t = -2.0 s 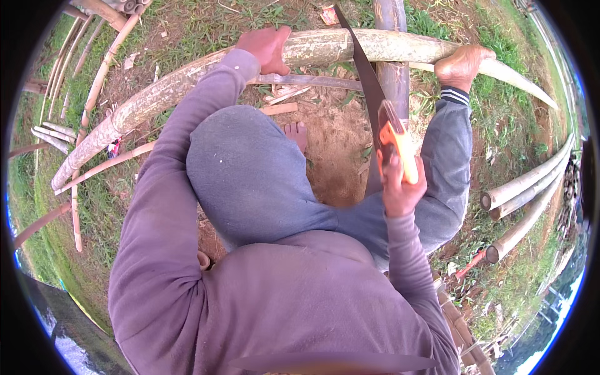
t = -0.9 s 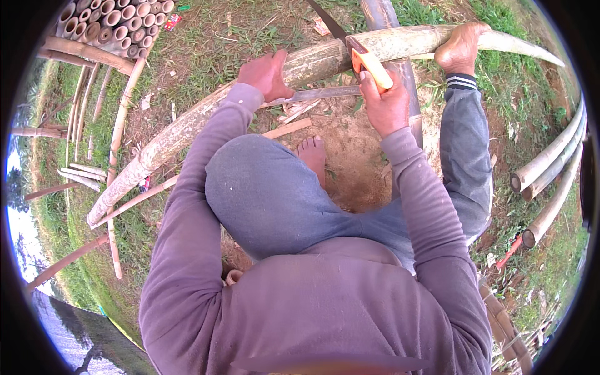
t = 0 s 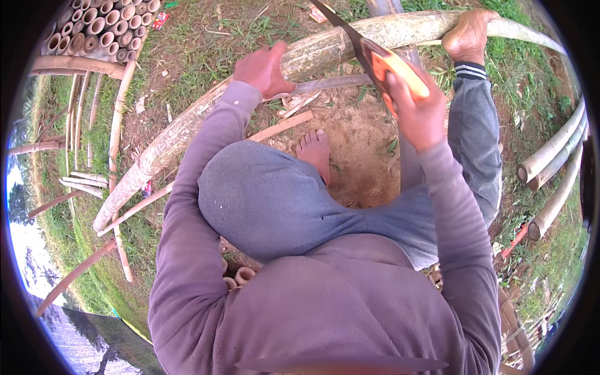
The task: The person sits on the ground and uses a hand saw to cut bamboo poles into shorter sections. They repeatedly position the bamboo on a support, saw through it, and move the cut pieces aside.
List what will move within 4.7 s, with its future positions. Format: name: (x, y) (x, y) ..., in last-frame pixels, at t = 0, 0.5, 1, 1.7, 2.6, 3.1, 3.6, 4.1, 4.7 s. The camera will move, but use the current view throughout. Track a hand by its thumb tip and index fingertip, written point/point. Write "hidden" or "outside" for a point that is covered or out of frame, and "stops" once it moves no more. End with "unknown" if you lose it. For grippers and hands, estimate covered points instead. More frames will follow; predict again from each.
hand saw with orange handle: (371, 56) (394, 95) (414, 139) (383, 92) (400, 137) (380, 100) (367, 61) (360, 44) (362, 51)
thick mottled bamboo section: (192, 122) (189, 122) (201, 113) (184, 126) (187, 123) (183, 125) (188, 119) (211, 102) (185, 123)
left hand: (293, 90)/(282, 56) (285, 90)/(278, 46) (285, 90)/(274, 51) (289, 89)/(280, 45) (283, 87)/(271, 46) (281, 89)/(270, 48) (283, 83)/(276, 45) (282, 82)/(278, 46) (286, 86)/(276, 43)
right hand: (388, 76)/(393, 63) (418, 137)/(424, 111) (422, 193)/(439, 162) (398, 122)/(404, 119) (407, 177)/(414, 171) (391, 139)/(398, 133) (364, 83)/(375, 82) (353, 62)/(363, 64) (364, 76)/(376, 79)

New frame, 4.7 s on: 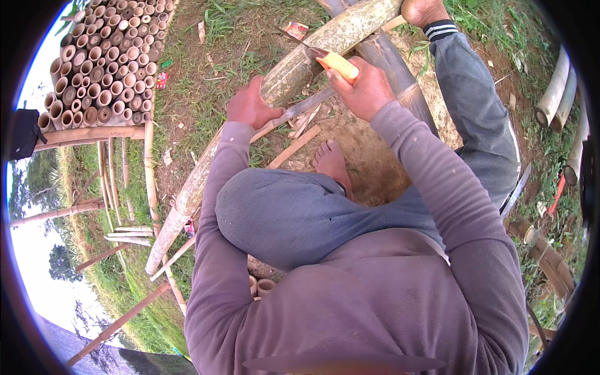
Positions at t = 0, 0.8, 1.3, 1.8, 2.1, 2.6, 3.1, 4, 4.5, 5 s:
hand saw with orange handle: (324, 58) (395, 134) (371, 115) (343, 86) (332, 75) (365, 106) (390, 134) (342, 86) (339, 100) (355, 195)
thick mottled bamboo section: (203, 169) (204, 171) (204, 172) (201, 173) (204, 171) (202, 171) (203, 173) (200, 175) (196, 182) (207, 194)
left hand: (280, 113)/(258, 79) (278, 116)/(255, 84) (276, 115)/(255, 83) (277, 119)/(255, 87) (279, 115)/(258, 82) (277, 116)/(256, 83) (274, 116)/(253, 84) (274, 114)/(254, 82) (262, 126)/(243, 95) (274, 155)/(256, 121)
right hand: (334, 81)/(349, 77) (413, 171)/(419, 160) (399, 156)/(405, 145) (366, 115)/(377, 109) (356, 99)/(366, 94) (385, 136)/(392, 127) (405, 171)/(412, 161) (353, 115)/(364, 106) (350, 132)/(362, 123) (310, 95)/(320, 78)

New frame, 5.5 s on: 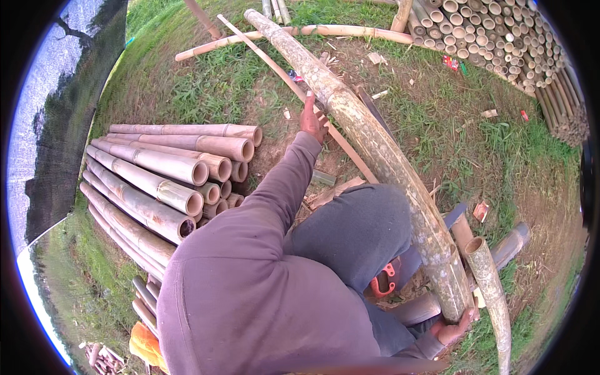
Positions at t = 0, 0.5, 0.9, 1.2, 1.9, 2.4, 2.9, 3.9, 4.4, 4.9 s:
thick mottled bamboo section: (380, 150) (397, 150) (320, 117) (143, 226) (162, 223) hidden hidden hidden (129, 221) (129, 221)
long greenish bamboo pole: (493, 295) (493, 295) (493, 295) (493, 295) (493, 295) (493, 295) (505, 336) (502, 280) (458, 207) (434, 156)
left hand: (318, 93)/(322, 100) (338, 100)/(369, 98) (231, 91)/(265, 69) (126, 138)/(139, 122) (132, 207)/(126, 218) (239, 78)/(242, 72) (463, 262)/(486, 242) (355, 112)/(355, 81) (315, 67)/(332, 66) (368, 82)/(370, 85)
right hand: (473, 313)/(475, 298) (512, 332)/(510, 318) (563, 270)/(559, 243) (560, 205)/(544, 184) (255, 255)/(247, 225) (420, 272)/(424, 268) (415, 271)/(417, 270) (508, 271)/(501, 238) (483, 292)/(479, 270) (468, 212)/(455, 200)

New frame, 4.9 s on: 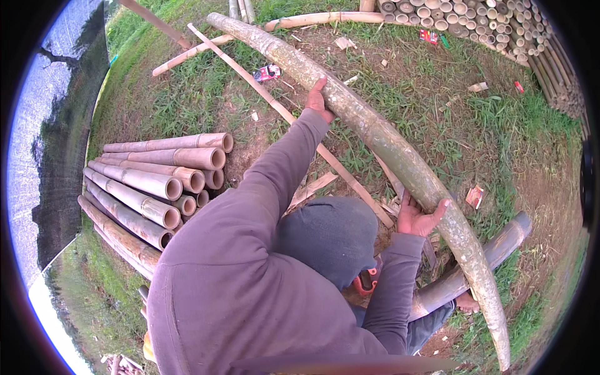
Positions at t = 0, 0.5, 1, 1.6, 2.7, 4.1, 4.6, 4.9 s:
hand saw with orange handle: (367, 278) (367, 278) (367, 278) (367, 278) (367, 278) (389, 248) (402, 289) (400, 351)
long greenish bamboo pole: (389, 145) (440, 200) (459, 241) stops
thin bamboo measuring strip: (286, 114) (307, 141) (288, 134) (279, 115) (317, 128) (429, 178) (434, 180) (420, 160)
left hand: (317, 73)/(325, 75) (299, 67)/(299, 74) (321, 171)/(326, 158) (341, 181)/(347, 175) (375, 200)/(381, 199) (407, 172)/(423, 165) (408, 166)/(423, 160) (409, 170)/(425, 164)
right hand: (448, 200)/(435, 186) (389, 216)/(395, 214) (361, 261)/(373, 251) (381, 242)/(395, 228) (406, 257)/(419, 246) (343, 275)/(349, 265) (354, 287)/(362, 285) (371, 351)/(379, 348)

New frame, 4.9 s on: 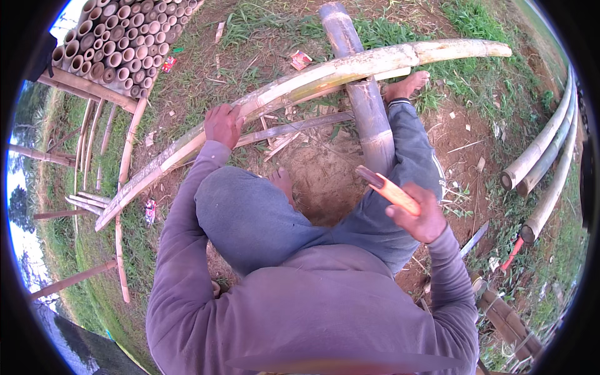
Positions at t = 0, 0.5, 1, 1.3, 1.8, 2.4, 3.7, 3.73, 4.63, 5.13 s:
hand saw with orange handle: (377, 180) (380, 111) (371, 125) (361, 98) (359, 92) (358, 91) (357, 97) (363, 110) (348, 70) (373, 142)
long greenish bamboo pole: (295, 89) (295, 89) (295, 89) (295, 89) (295, 89) (285, 89) (277, 97) (276, 96) (268, 99) (270, 96)
thin bamboo measuring strip: (239, 109) (236, 111) (234, 114) (235, 112) (223, 144) (175, 196) stops
left hand: (240, 121)/(239, 106) (242, 120)/(241, 105) (241, 121)/(240, 106) (241, 122)/(239, 106) (249, 142)/(247, 125) (276, 114)/(270, 81) (274, 115)/(270, 84) (273, 114)/(269, 83) (278, 112)/(267, 91) (274, 115)/(264, 92)
right hand: (390, 213)/(396, 201) (392, 148)/(401, 134) (381, 154)/(388, 136) (372, 134)/(380, 115) (368, 117)/(375, 101) (370, 118)/(378, 102) (371, 126)/(381, 109) (375, 138)/(385, 120) (358, 91)/(369, 83) (394, 190)/(405, 173)

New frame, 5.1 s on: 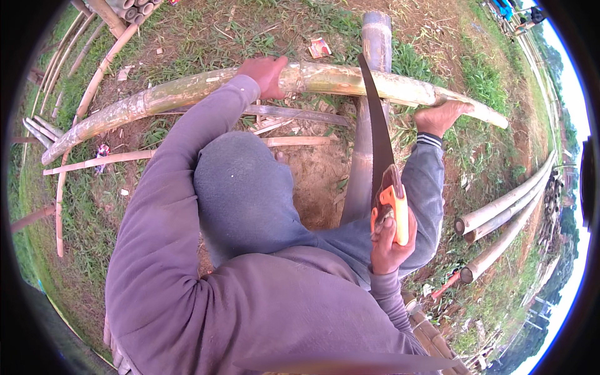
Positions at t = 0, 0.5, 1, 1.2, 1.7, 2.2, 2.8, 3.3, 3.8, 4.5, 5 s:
hand saw with orange handle: (385, 169) (392, 168) (378, 132) (379, 157) (384, 175) (378, 172) (387, 178) (381, 174) (379, 155) (380, 163) (384, 177)
long greenish bamboo pole: (295, 77) (307, 78) (292, 75) (293, 78) (301, 77) (294, 76) (313, 79) (300, 75) stops
left hand: (280, 95)/(279, 67) (289, 95)/(291, 66) (276, 93)/(273, 65) (275, 93)/(274, 65) (281, 96)/(285, 64) (275, 93)/(275, 65) (295, 96)/(298, 67) (282, 93)/(283, 61) (277, 94)/(277, 63) (284, 92)/(285, 61) (283, 95)/(285, 64)
right hand: (388, 217)/(399, 204) (392, 216)/(395, 215) (382, 175)/(383, 175) (384, 188)/(384, 188) (387, 222)/(387, 221) (378, 221)/(381, 218) (385, 218)/(387, 217) (380, 220)/(382, 218) (380, 201)/(380, 199) (381, 203)/(382, 204) (384, 219)/(385, 218)

